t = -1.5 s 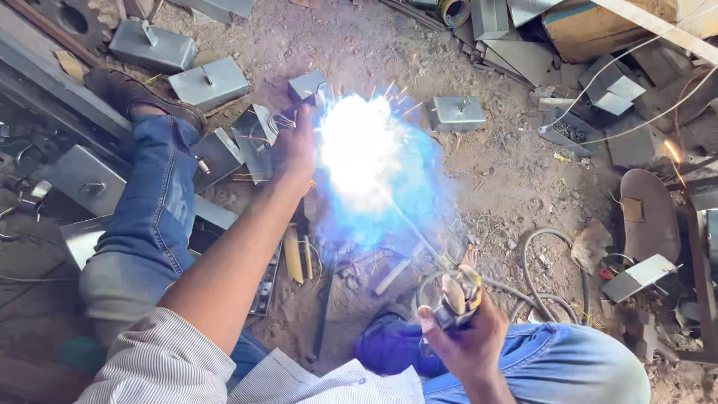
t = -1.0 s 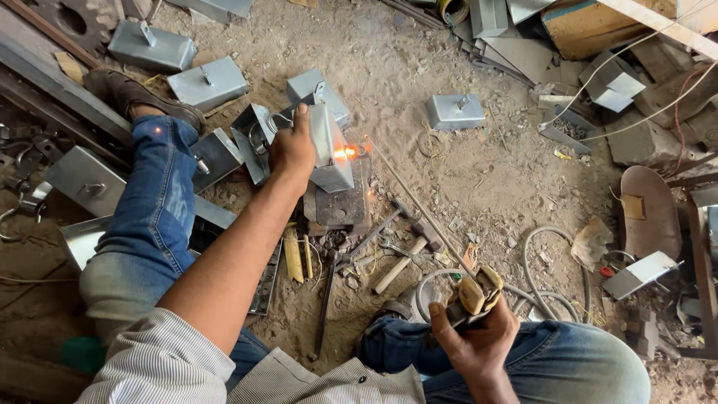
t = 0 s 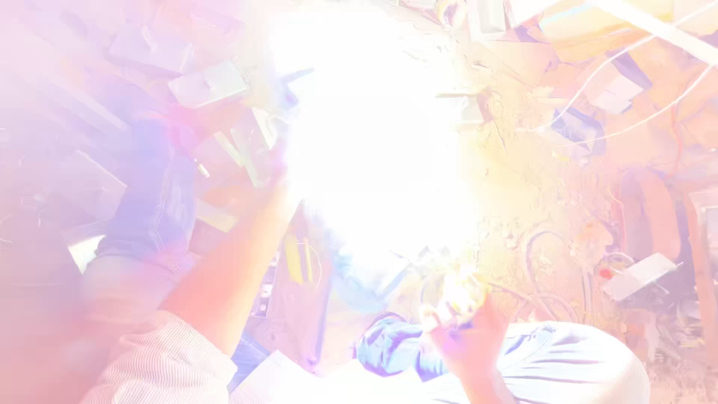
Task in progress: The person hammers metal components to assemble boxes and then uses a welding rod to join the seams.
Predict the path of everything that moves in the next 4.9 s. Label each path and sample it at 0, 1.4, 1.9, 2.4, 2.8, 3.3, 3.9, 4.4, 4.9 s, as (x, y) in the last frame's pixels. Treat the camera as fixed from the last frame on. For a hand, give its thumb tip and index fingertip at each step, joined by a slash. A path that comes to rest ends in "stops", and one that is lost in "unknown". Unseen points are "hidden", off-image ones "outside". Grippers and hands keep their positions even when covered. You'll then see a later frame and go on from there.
yellow electrode holder with welding rod: (458, 296) (470, 278) (426, 248) (431, 247) (417, 254) (415, 255) (441, 252) (433, 254) (439, 260)
left hand: (304, 110)/(308, 148) (236, 169)/(254, 175) (248, 179)/(259, 188) (247, 178)/(261, 186) (248, 177)/(261, 186) (247, 197)/(269, 196) (247, 184)/(258, 190) (246, 180)/(258, 189) (243, 178)/(252, 185)
right hand: (431, 308)/(462, 277) (445, 289)/(450, 275) (396, 269)/(409, 257) (397, 265)/(413, 259) (384, 272)/(401, 263) (384, 279)/(399, 267) (403, 265)/(417, 257) (397, 268)/(414, 258) (404, 278)/(423, 262)

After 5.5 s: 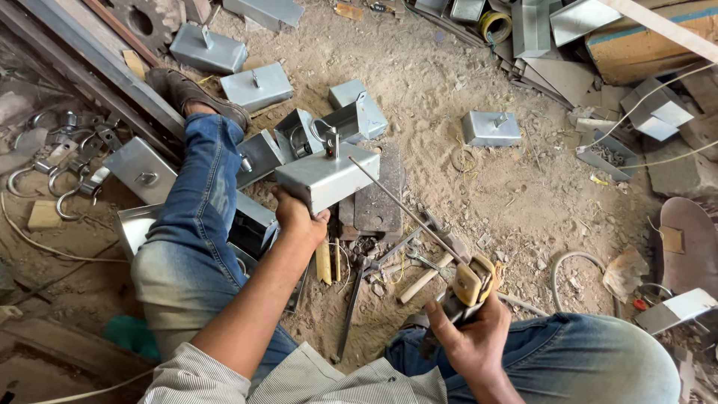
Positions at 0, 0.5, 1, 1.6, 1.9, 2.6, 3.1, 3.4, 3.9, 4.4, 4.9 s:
galvanized metal box with tab and ring latch: (328, 177) (329, 178) (330, 180) (333, 180) (333, 181) (331, 181) (332, 183) (333, 179) (359, 164) (364, 169) (365, 169)
yellow electrode holder with welding rod: (469, 290) (457, 287) (456, 288) (461, 287) (470, 288) (458, 286) (478, 288) (488, 284) (540, 290) (489, 295) (488, 291)
left hand: (273, 186)/(302, 182) (274, 185)/(303, 186) (278, 189)/(304, 181) (278, 184)/(304, 186) (278, 185)/(305, 187) (277, 186)/(305, 186) (277, 186)/(306, 186) (278, 184)/(307, 183) (338, 174)/(336, 188) (341, 189)/(342, 196) (344, 191)/(345, 195)
right hand: (432, 304)/(452, 293) (422, 299)/(445, 286) (421, 300)/(444, 291) (427, 298)/(465, 268) (428, 300)/(450, 289) (422, 302)/(443, 293) (437, 295)/(459, 284) (448, 293)/(470, 281) (497, 299)/(518, 293) (451, 307)/(476, 302) (452, 308)/(474, 298)

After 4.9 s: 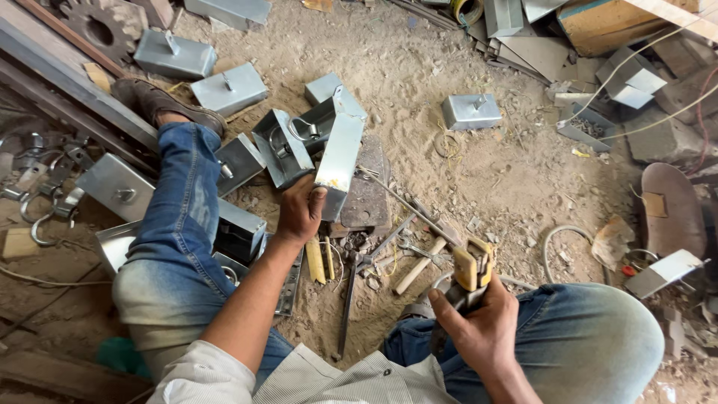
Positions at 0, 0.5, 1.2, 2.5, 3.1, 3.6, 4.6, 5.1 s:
yellow electrode holder with welding rod: (469, 275) (475, 276) (463, 274) (462, 272) (473, 266) (484, 280) (472, 285) (481, 284)
right hand: (436, 295)/(456, 283) (440, 292)/(461, 275) (432, 293)/(455, 280) (438, 289)/(452, 266) (450, 284)/(458, 259) (453, 290)/(473, 256) (443, 301)/(465, 264) (450, 298)/(470, 276)

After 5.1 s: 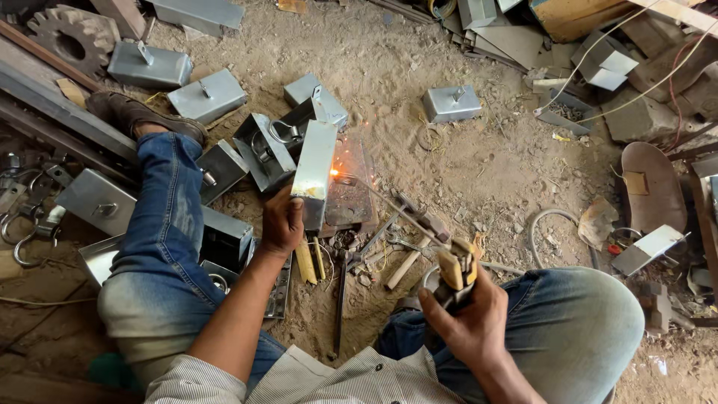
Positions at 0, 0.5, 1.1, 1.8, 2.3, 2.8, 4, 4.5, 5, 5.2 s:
yellow electrode holder with welding rod: (455, 275) (447, 277) (448, 278) (471, 271) (449, 272) (445, 274) (454, 269) (450, 270) (474, 268) (473, 267)
left hand: (297, 198)/(305, 195) (297, 198)/(306, 195) (296, 201)/(304, 198) (297, 200)/(301, 178) (296, 198)/(305, 191) (297, 201)/(301, 204) (293, 199)/(307, 185) (298, 198)/(302, 201) (293, 198)/(305, 192) (296, 196)/(307, 185)
right hand: (426, 292)/(444, 268) (417, 293)/(438, 274) (420, 296)/(438, 259) (434, 286)/(457, 265) (418, 290)/(438, 268) (416, 295)/(435, 265) (423, 289)/(442, 276) (422, 293)/(440, 270) (438, 282)/(457, 268) (434, 282)/(455, 269)

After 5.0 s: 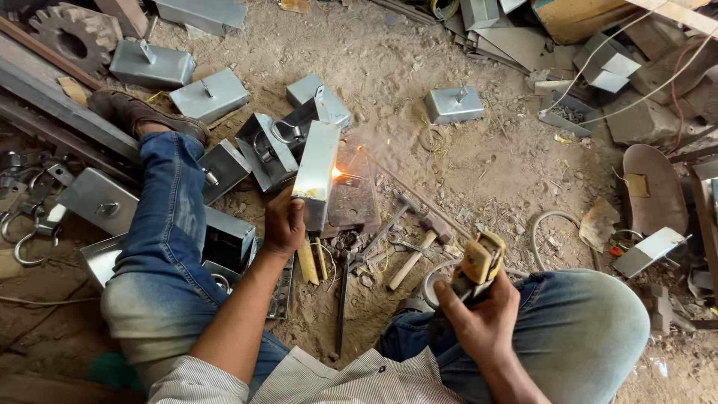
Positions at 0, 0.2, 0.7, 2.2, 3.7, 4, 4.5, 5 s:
galvanized metal box with tab and ring latch: (316, 174) (317, 173) (316, 170) (349, 164) (337, 165) stops
yellow electrode holder with welding rod: (477, 269) (475, 269) (475, 268) (492, 253) (452, 266) (451, 267) (449, 265) (466, 265)
left hand: (295, 198)/(307, 192) (298, 196)/(309, 186) (294, 193)/(306, 189) (302, 152)/(313, 160) (235, 190)/(243, 190) stops
right hand: (440, 284)/(460, 269) (437, 283)/(457, 270) (438, 284)/(459, 272) (455, 266)/(473, 256) (418, 279)/(439, 255) (418, 278)/(439, 262) (419, 278)/(439, 250) (427, 276)/(451, 261)

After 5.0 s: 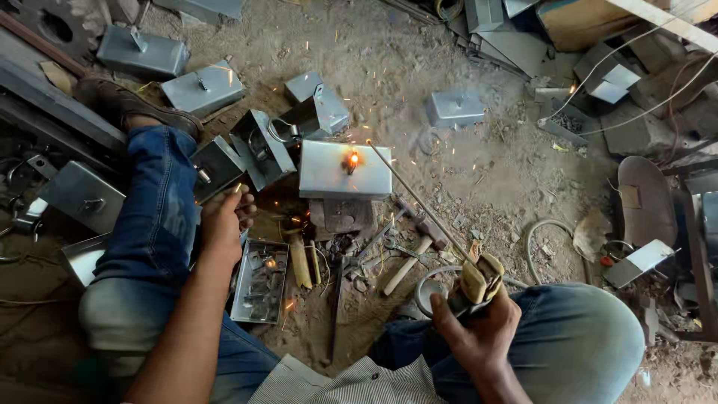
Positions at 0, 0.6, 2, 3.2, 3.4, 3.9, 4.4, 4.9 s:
galvanized metal box with tab and ring latch: (346, 171) (346, 171) (336, 191) (399, 196) (397, 196) (395, 201) (406, 192) (405, 193)
yellow electrode holder with welding rod: (477, 285) (476, 284) (466, 251) (491, 258) stops
left hand: (236, 192)/(244, 191) (274, 192)/(278, 190) (278, 206)/(301, 205) (329, 194)/(312, 158) (330, 183)/(308, 156) (332, 198)/(319, 160) (329, 182)/(322, 143) (329, 192)/(316, 145)
right hand: (436, 296)/(462, 280) (437, 297)/(462, 278) (470, 234)/(462, 244) (424, 213)/(432, 195) (424, 218)/(444, 186) stops

